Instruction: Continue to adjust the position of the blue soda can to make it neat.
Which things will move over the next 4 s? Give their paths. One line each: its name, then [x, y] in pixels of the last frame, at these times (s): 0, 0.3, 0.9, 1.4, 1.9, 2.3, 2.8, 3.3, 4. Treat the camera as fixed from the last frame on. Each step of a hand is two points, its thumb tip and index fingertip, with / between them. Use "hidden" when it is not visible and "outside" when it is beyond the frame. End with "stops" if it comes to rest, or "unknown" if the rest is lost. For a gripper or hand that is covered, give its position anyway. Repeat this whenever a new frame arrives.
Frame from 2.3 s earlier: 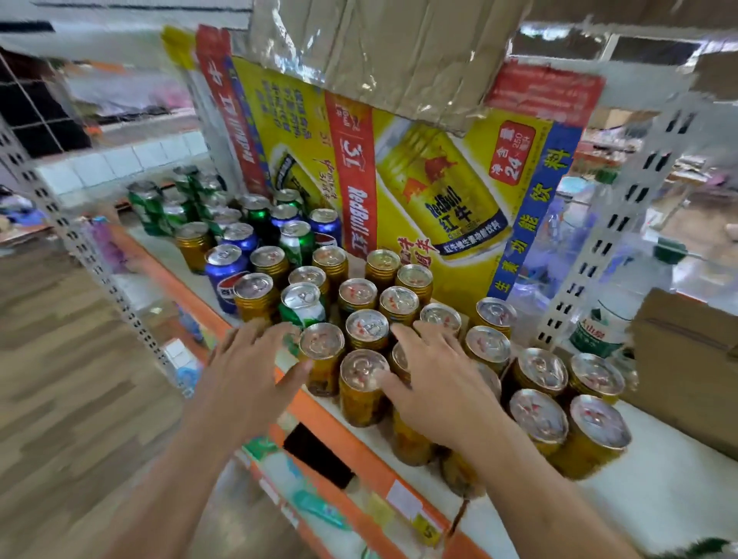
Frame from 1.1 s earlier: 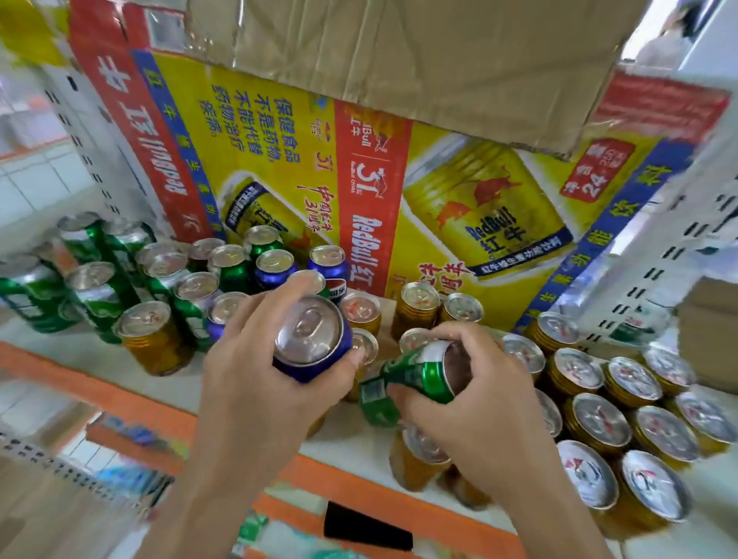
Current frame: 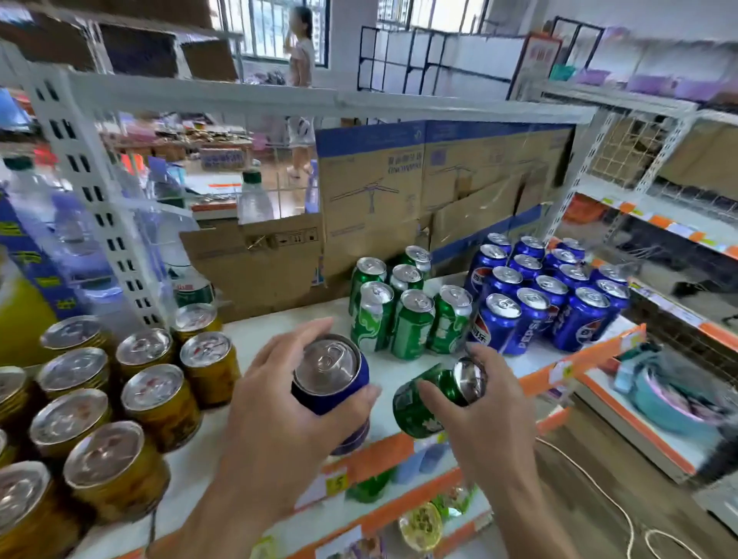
blue Pepsi can: [332, 390] [375, 317] [468, 264] [568, 319] [541, 330] [550, 324] stops
green Sprite can: [438, 398] [413, 367] [405, 365] stops
left hand: [378, 401]/[340, 324] [415, 321]/[381, 271] [515, 271]/[476, 220] [595, 301]/[558, 276] [525, 310]/[512, 274] [511, 334]/[499, 293] [410, 346]/[360, 330] outside unknown
right hand: [418, 384]/[461, 345] [391, 363]/[419, 321] [460, 343]/[459, 299] [558, 340]/[560, 312] [534, 342]/[552, 312] [550, 322]/[577, 294] [441, 310]/[420, 289] [71, 462]/[57, 396] outside

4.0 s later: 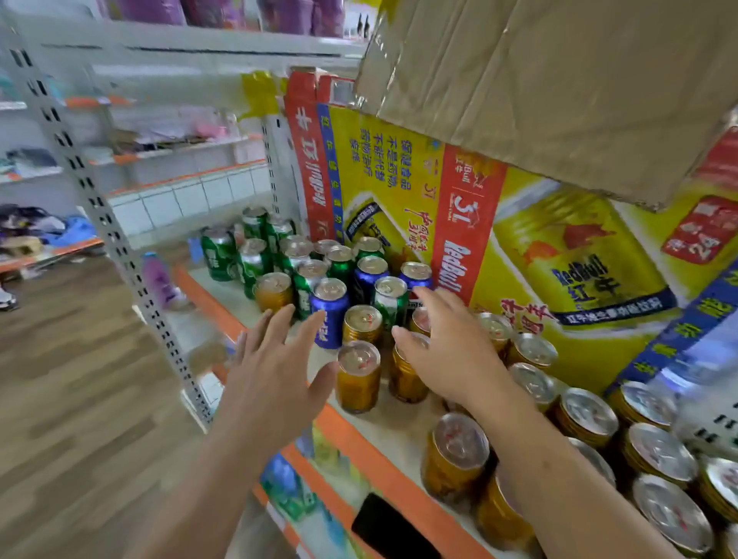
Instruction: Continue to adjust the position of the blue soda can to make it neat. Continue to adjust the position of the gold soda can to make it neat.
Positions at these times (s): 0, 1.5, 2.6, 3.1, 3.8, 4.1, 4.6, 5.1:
blue Pepsi can: [330, 311] [299, 236] outside hidden hidden hidden hidden hidden
green Sprite can: [391, 302] [386, 264] hidden hidden hidden hidden hidden hidden
left hand: [334, 359]/[317, 313] [319, 252]/[331, 206] outside unknown
right hand: [396, 322]/[413, 280] [372, 248]/[414, 234] unknown

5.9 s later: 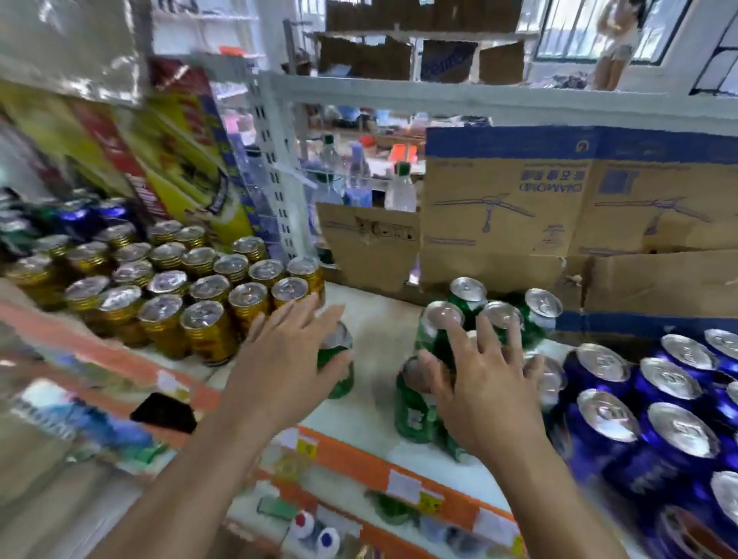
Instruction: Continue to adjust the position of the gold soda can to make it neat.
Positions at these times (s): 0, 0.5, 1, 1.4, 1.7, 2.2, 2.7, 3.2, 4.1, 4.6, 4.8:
green Sprite can: hidden [27, 234] [27, 234] [27, 234] [27, 234] [25, 228] outside outside [66, 319] [352, 295] [381, 302]
blue Pepsi can: hidden [86, 219] [86, 219] [86, 219] [86, 219] [82, 226] [51, 205] [69, 274] [224, 471] [431, 471] [490, 467]
left hand: [351, 342]/[343, 291] [70, 355]/[80, 311] outside outside outside/[4, 196] [21, 229]/[34, 206] outside outside [105, 338]/[180, 273] [396, 311]/[419, 246] [414, 320]/[437, 273]
right hand: [427, 350]/[445, 311] [125, 316]/[166, 281] [7, 271]/[52, 247] [15, 216]/[51, 199] [27, 204]/[54, 186] [57, 221]/[85, 200] [26, 190]/[48, 179] [42, 252]/[57, 254] [204, 451]/[232, 472] [425, 438]/[481, 449] [484, 428]/[537, 430]

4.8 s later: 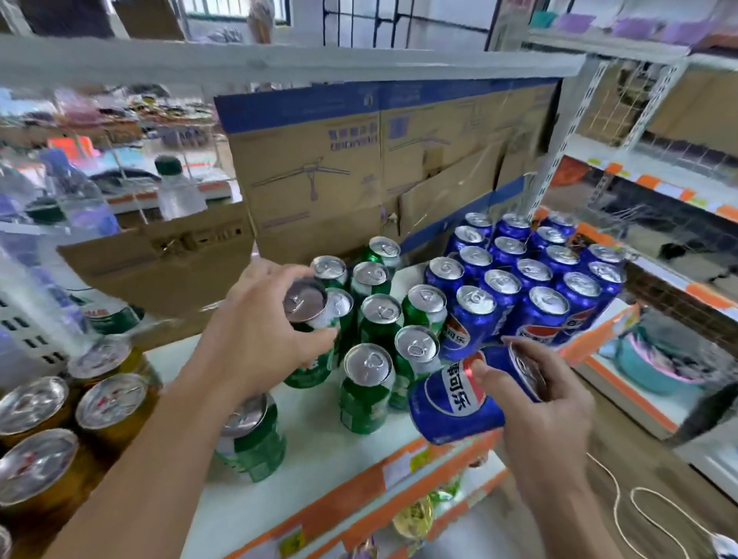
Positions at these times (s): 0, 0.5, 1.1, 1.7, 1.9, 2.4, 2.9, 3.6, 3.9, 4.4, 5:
green Sprite can: [309, 334] [313, 381] [295, 376] stops
blue Pepsi can: [475, 394] [494, 351] [493, 339] [489, 338] hidden hidden hidden hidden hidden hidden hidden
left hand: [336, 329]/[322, 269] [333, 362]/[332, 340] [417, 323]/[388, 296] [414, 323]/[378, 296] [428, 332]/[370, 303] outside/[25, 514] unknown
right hand: [473, 371]/[493, 343] [482, 346]/[496, 305] [493, 354]/[488, 306] [492, 363]/[494, 326] [476, 326]/[467, 303] [210, 459]/[195, 369] unknown

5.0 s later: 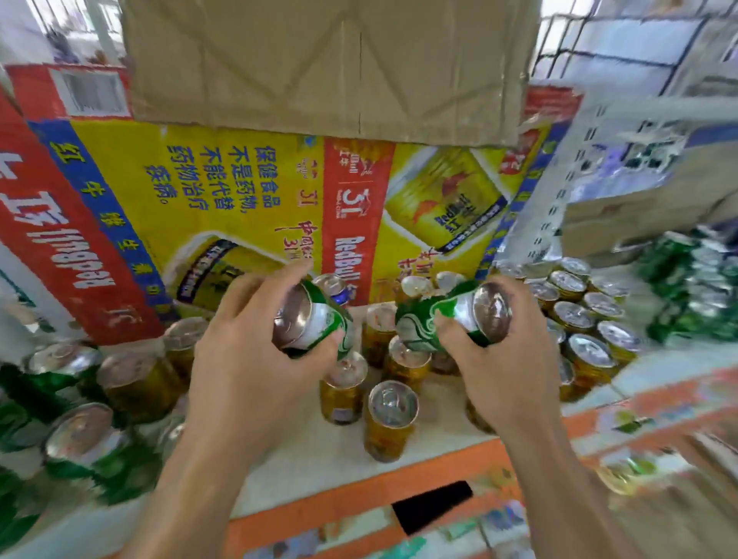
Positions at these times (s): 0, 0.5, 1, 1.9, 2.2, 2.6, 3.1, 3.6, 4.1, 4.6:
green Sprite can: [311, 322] [677, 449] outside [675, 254] [648, 275] [655, 280] [653, 286] stops
green Sprite can: [453, 318] outside outside [689, 229] [656, 256] stops
left hand: [339, 336]/[312, 261] [704, 465]/[678, 375] outside [688, 253]/[667, 218] [669, 280]/[641, 250] [669, 266]/[640, 255] [660, 302]/[618, 288] [560, 470]/[514, 457] [328, 504]/[269, 472] [155, 415]/[102, 376]
right hand: [435, 315]/[478, 276] outside outside [687, 233]/[679, 201] [662, 258]/[639, 239] [655, 259]/[637, 245] [668, 293]/[631, 268] [571, 385]/[534, 348] [372, 376]/[354, 332] [215, 383]/[208, 343]

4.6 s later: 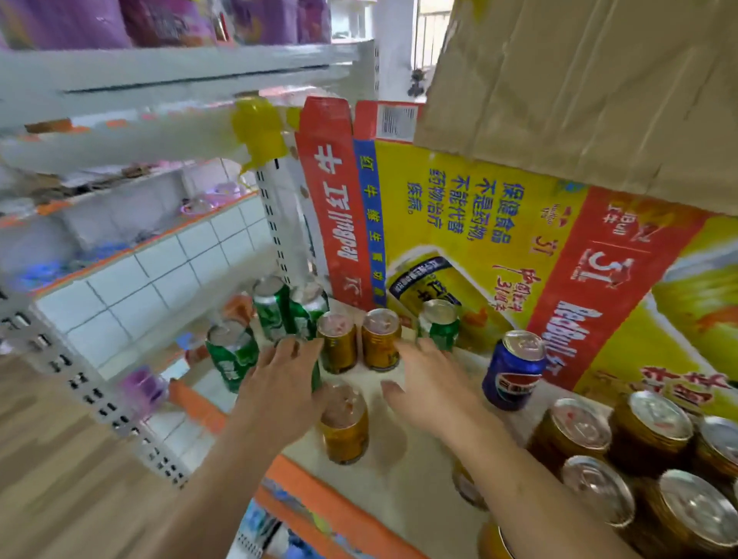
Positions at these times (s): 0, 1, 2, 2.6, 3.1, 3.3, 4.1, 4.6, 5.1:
green Sprite can: [307, 369] [348, 402] [321, 378] [445, 415] hidden hidden outside outside hidden
gold Red Bull can: [344, 423] [450, 389] hidden hidden hidden hidden hidden hidden hidden
green Sprite can: [438, 325] [438, 325] [416, 343] [604, 460] hidden hidden hidden hidden hidden
left hand: [332, 376]/[320, 327] [369, 408]/[389, 365] [341, 384]/[341, 331] [444, 410]/[477, 359] unknown
right hand: [379, 379]/[392, 342] [426, 386]/[447, 356] [407, 347]/[424, 305] [663, 451]/[673, 450] unknown

